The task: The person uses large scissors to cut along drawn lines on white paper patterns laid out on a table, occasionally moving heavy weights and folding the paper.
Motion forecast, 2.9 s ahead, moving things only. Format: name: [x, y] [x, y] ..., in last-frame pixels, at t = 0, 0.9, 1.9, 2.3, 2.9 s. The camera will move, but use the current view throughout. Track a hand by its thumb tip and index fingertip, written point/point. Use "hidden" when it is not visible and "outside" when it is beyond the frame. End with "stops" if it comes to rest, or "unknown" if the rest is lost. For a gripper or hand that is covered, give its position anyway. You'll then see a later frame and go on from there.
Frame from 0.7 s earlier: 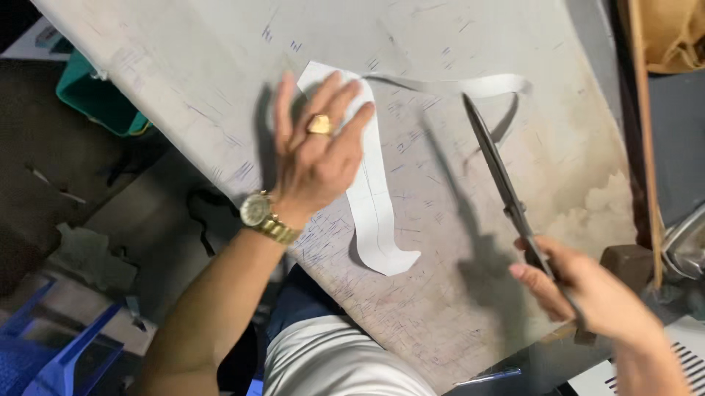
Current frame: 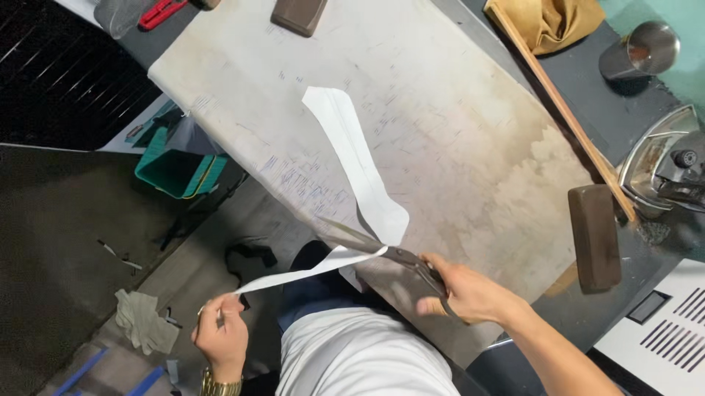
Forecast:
large metal scissors: [394, 254] [367, 133] [431, 120] [428, 127] [376, 184]
white paper pattern piece: [357, 165] [334, 156] [323, 123] [319, 146] [283, 60]
left hand: [227, 292]/[231, 294] [304, 182]/[307, 178] [342, 159]/[344, 152] [338, 167]/[341, 166] [319, 74]/[327, 75]
right hand: [414, 304]/[415, 257] [342, 178]/[373, 170] [356, 176]/[396, 154] [355, 188]/[396, 157] [339, 254]/[353, 206]

